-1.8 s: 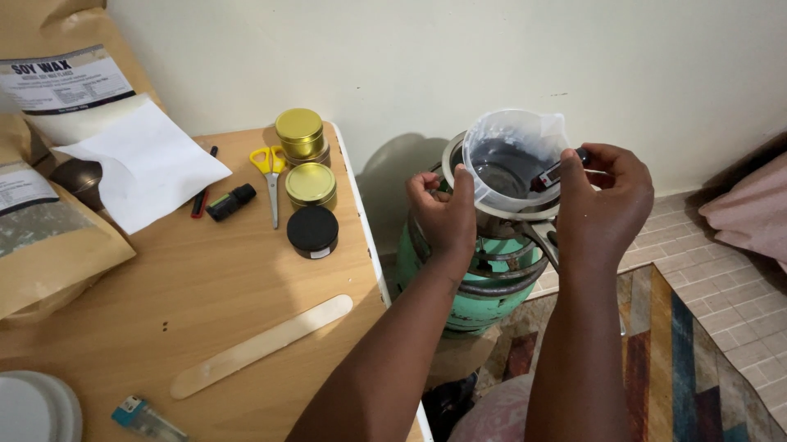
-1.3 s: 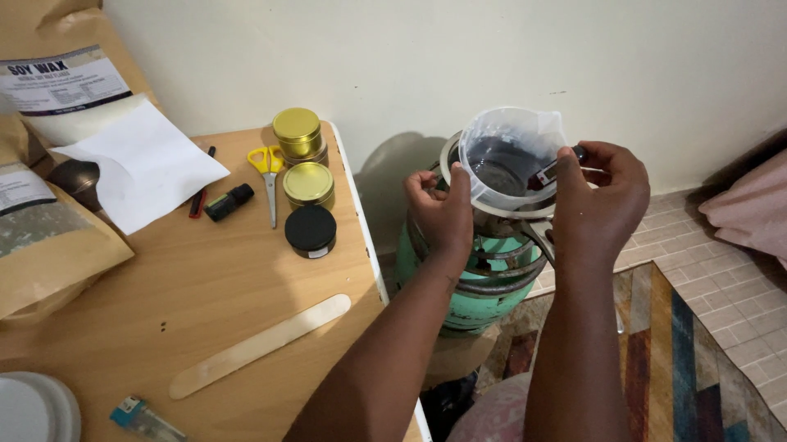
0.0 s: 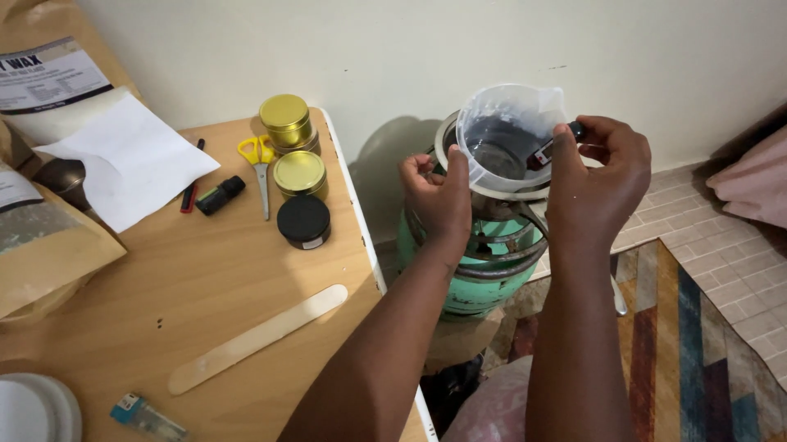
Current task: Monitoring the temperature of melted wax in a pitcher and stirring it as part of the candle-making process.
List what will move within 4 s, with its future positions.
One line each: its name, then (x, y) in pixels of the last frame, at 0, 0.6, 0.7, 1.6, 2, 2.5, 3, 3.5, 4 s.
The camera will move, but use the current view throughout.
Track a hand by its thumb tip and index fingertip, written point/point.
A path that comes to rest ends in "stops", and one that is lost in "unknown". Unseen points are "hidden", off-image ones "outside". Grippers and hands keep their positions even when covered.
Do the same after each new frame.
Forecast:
black digital probe thermometer: (548, 151) (549, 151) (549, 151) (547, 150) (546, 151) (547, 151) (546, 151) (545, 152) (641, 136)
right hand: (565, 127)/(579, 120) (565, 129)/(580, 120) (565, 128)/(579, 121) (564, 129)/(576, 120) (563, 128)/(577, 121) (563, 129)/(575, 121) (563, 130)/(576, 121) (562, 130)/(575, 123) (709, 130)/(720, 135)

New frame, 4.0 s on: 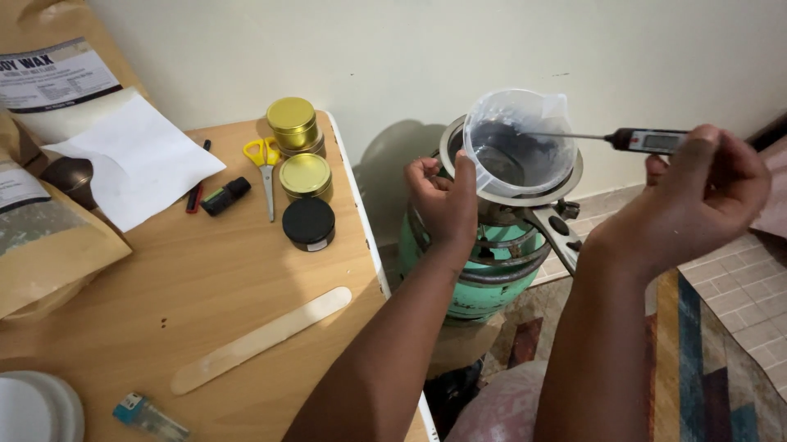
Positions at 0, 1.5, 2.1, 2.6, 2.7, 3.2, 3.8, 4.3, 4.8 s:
black digital probe thermometer: (642, 141) (547, 155) stops
right hand: (709, 136)/(719, 141) (568, 133)/(578, 128) stops

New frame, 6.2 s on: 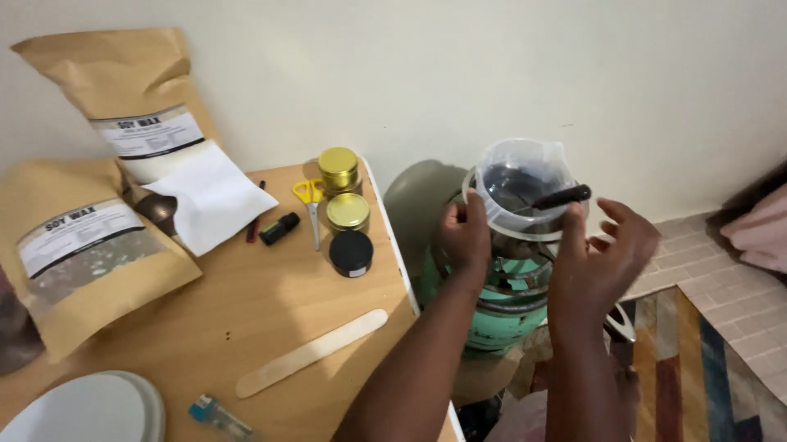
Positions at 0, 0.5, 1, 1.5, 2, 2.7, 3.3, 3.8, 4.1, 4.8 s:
clear plastic pitcher: (523, 184) (517, 179) (525, 183) (516, 190) (513, 191) (501, 187) (518, 182) (540, 172) (539, 182) (391, 283)
white paper towel sheet: (211, 196) (211, 196) (212, 191) (304, 235) (542, 320) (538, 337) (510, 280) (522, 282) (520, 279) (382, 381)
left hand: (474, 198)/(479, 218) (442, 185)/(444, 215) (456, 180)/(457, 209) (471, 198)/(474, 231) (470, 196)/(473, 233) (442, 203)/(451, 233) (458, 199)/(470, 207) (470, 193)/(485, 203) (462, 192)/(483, 223) (287, 311)/(313, 331)
right hand: (575, 213)/(601, 206) (249, 252)/(241, 243) (262, 233)/(249, 218) (368, 225)/(370, 190) (577, 322)/(600, 313) (536, 330)/(543, 330) (517, 261)/(519, 270) (540, 272)/(514, 262) (543, 263)/(500, 251) (414, 326)/(390, 304)

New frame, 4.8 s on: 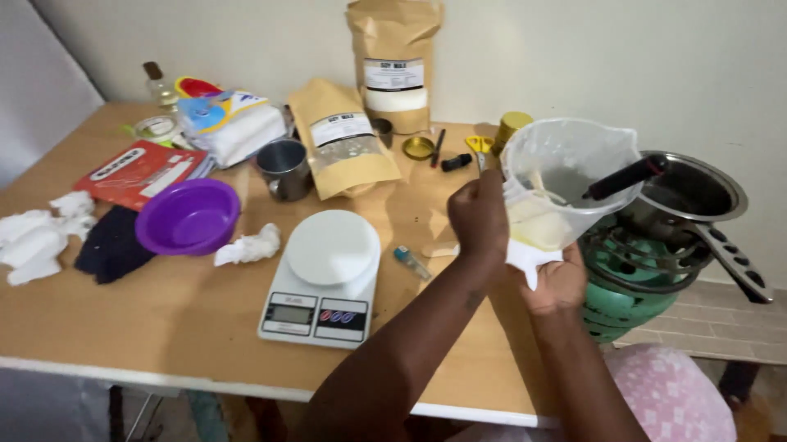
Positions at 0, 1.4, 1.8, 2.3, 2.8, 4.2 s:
clear plastic pitcher: (566, 184) (503, 262) (493, 234) (503, 229) (518, 258) (521, 257)
black digital probe thermometer: (619, 180) (619, 180) (619, 180) (619, 180) (619, 180) (740, 211)
white paper towel sheet: (531, 258) (496, 329) (497, 319) (455, 333) (401, 331) (422, 311)
left hand: (494, 180)/(506, 198) (445, 243)/(446, 264) (431, 224)/(435, 236) (439, 218)/(424, 243) (455, 241)/(444, 272) (457, 369)/(440, 318)
right hand: (563, 229)/(545, 212) (549, 297)/(555, 267) (541, 304)/(564, 277) (485, 333)/(486, 313) (460, 375)/(448, 359) outside

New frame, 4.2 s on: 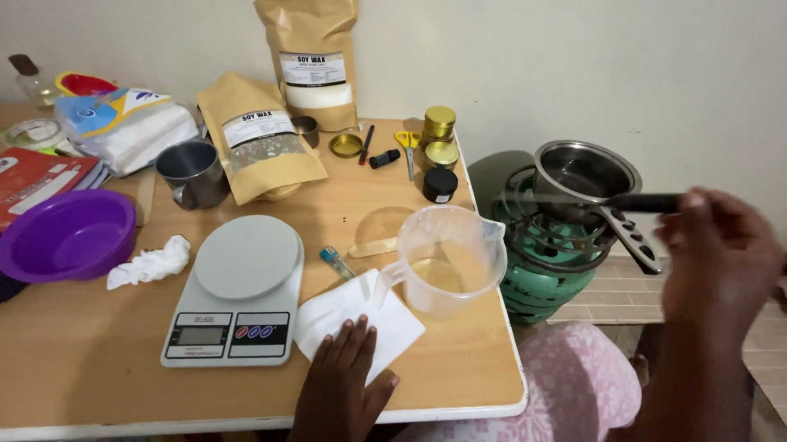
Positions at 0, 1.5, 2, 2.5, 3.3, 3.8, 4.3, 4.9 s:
black digital probe thermometer: (639, 203) (616, 164) (609, 168) stops
left hand: (394, 380)/(375, 330) (388, 354)/(364, 324) stops
right hand: (694, 195)/(695, 193) (634, 178)/(645, 179) (626, 184)/(633, 180) stops

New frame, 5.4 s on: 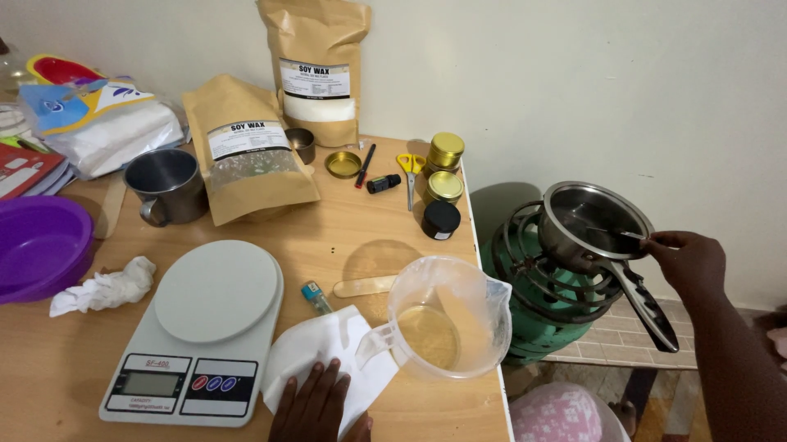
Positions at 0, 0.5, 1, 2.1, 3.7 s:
black digital probe thermometer: (631, 236) (637, 235) (638, 236) (641, 232) (421, 410)
right hand: (643, 241)/(650, 239) (649, 240)/(658, 239) (650, 242)/(659, 240) (654, 239)/(664, 239) outside/(473, 428)

